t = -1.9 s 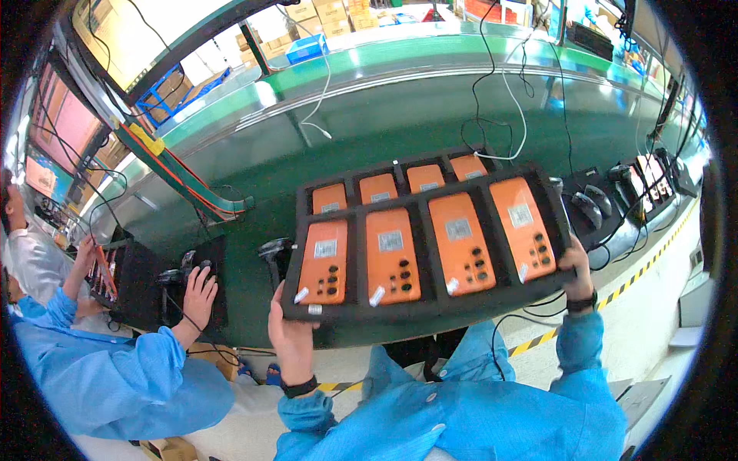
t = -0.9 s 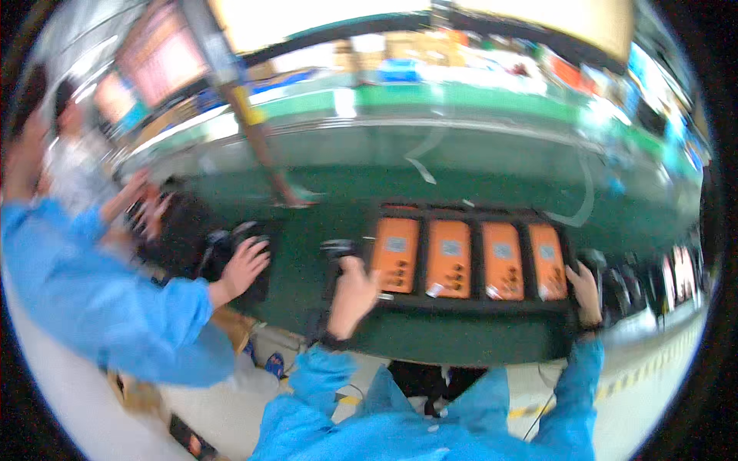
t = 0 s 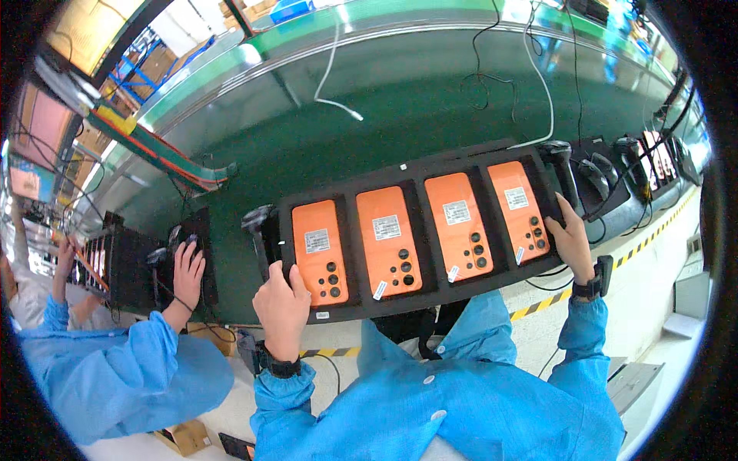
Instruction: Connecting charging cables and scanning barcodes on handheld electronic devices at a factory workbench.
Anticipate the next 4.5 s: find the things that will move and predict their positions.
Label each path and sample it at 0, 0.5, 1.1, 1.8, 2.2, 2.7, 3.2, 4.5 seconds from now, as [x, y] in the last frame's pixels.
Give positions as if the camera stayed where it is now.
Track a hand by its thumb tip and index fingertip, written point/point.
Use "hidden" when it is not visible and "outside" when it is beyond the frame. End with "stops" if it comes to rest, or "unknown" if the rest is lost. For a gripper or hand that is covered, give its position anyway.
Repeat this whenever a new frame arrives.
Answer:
black foam tray: [423, 234] [423, 216] stops
orange smartphone: [519, 210] [516, 191] [517, 195] [517, 195] [517, 195] [517, 195] [517, 195] [564, 193]
black barcode scanner: [560, 167] [560, 167] [560, 167] [567, 179] [560, 190] [568, 162] [557, 162] [557, 162]
white charging cable: [547, 98] [547, 98] [556, 73] [607, 115] [618, 128] [605, 98] [609, 114] [668, 154]
left hand: [295, 268]/[283, 266] [296, 256]/[283, 252] [295, 254]/[284, 245] [508, 172]/[475, 121] [511, 177]/[491, 126] [514, 168]/[493, 118] [508, 174]/[490, 134] [570, 194]/[570, 165]
right hand: [552, 219]/[553, 193] [546, 198]/[549, 172] [499, 97]/[504, 104] [556, 181]/[558, 189] [548, 199]/[553, 212] [558, 167]/[566, 185] [541, 168]/[538, 164] [596, 119]/[580, 145]

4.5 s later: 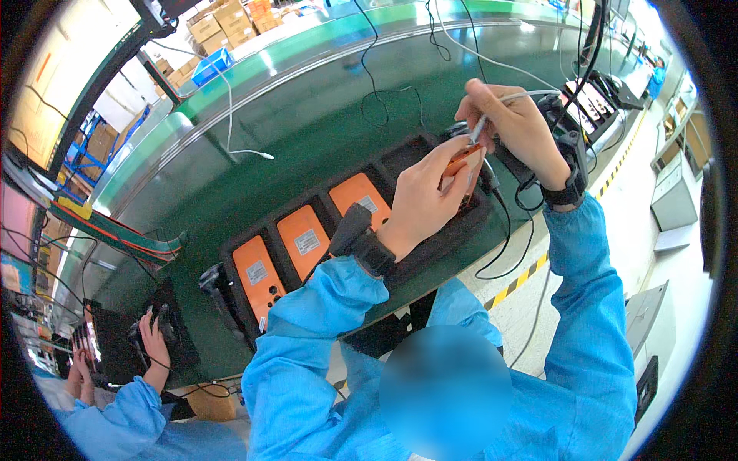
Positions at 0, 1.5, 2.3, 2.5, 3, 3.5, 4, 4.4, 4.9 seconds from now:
orange smartphone: [464, 171] [453, 177] [401, 172] stops
black barcode scanner: [217, 294] [217, 294] [215, 292] [219, 296] [229, 338] [233, 322] [234, 310] [204, 286] [212, 275]
white charging cable: [533, 78] [509, 83] [423, 83] stops
white charging cable: [229, 127] [229, 127] [229, 127] [229, 127] [233, 139] [231, 187] [229, 181] [236, 159] [235, 153]
left hand: [472, 169]/[463, 142] [449, 183]/[435, 161] [235, 318]/[222, 308] [226, 301]/[218, 296] [246, 343]/[248, 340] [244, 325]/[252, 323] [239, 307]/[251, 315] [211, 276]/[216, 281] [260, 288]/[242, 282]
right hand: [467, 89]/[464, 119] [439, 138]/[441, 134] [430, 385]/[372, 359] [321, 275]/[308, 280] [248, 174]/[251, 174] [264, 268]/[261, 233] [261, 266]/[258, 234] [254, 250]/[256, 230] [271, 250]/[265, 243]

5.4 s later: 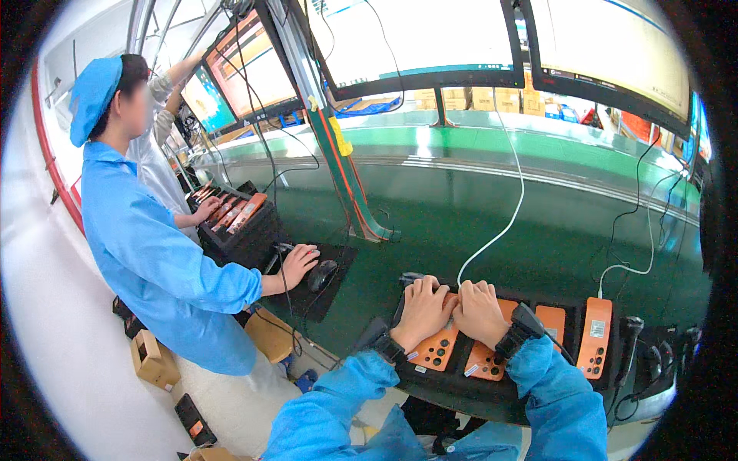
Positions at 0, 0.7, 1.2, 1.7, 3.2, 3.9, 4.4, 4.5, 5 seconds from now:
orange smartphone: [437, 341] [434, 330] [428, 338] [429, 338] [431, 334] [455, 309] stops
white charging cable: [515, 213] [544, 231] [521, 247] [520, 235] [501, 229] [516, 206] stops
left hand: [454, 300]/[445, 291] [454, 317]/[441, 294] [449, 333]/[433, 310] [444, 337]/[429, 312] [426, 316]/[421, 307] [454, 279]/[444, 279] [592, 342]/[582, 329] outside [537, 443]/[542, 438]
right hand: [460, 304]/[464, 298] [476, 273]/[473, 279] [444, 309]/[444, 306] [438, 315]/[438, 309] [439, 299]/[438, 288] [487, 291]/[488, 279] [525, 357]/[524, 352] [520, 353]/[519, 348] [513, 344]/[513, 340]

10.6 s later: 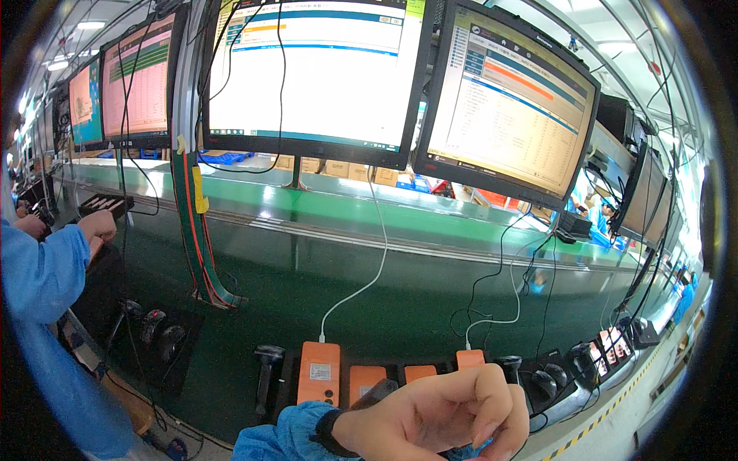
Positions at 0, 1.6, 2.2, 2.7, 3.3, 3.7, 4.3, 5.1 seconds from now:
orange smartphone: [472, 365] [472, 365] [472, 365] [472, 365] [472, 365] [472, 365] [473, 374] [466, 382]
left hand: outside/[472, 440] outside outside outside outside outside outside unknown

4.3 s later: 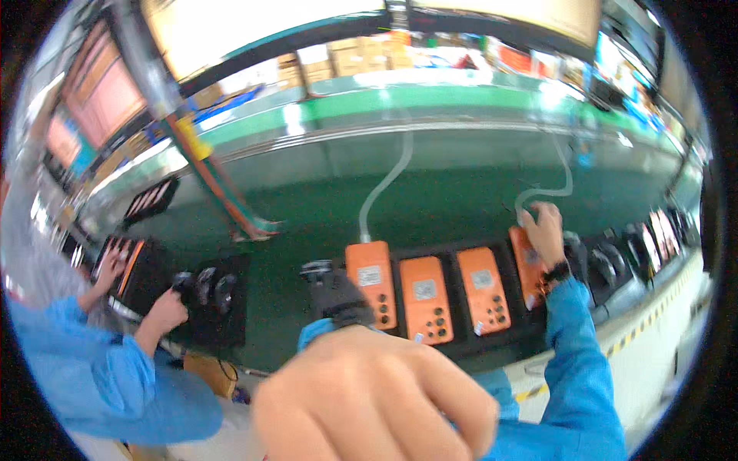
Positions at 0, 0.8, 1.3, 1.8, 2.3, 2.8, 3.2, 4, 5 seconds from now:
orange smartphone: [528, 267] [528, 269] [527, 270] [526, 270] [528, 270] [529, 272] [525, 271] [545, 275] [534, 282]
white charging cable: [565, 191] [565, 191] [565, 191] [565, 191] [565, 191] [565, 191] [565, 191] [595, 199] [615, 202]
right hand: [527, 213]/[531, 208] [526, 219]/[532, 231] [526, 218]/[533, 230] [525, 220]/[530, 231] [525, 221]/[530, 233] [526, 220]/[532, 233] [517, 223]/[523, 236] [541, 219]/[542, 234] [559, 249]/[576, 238]

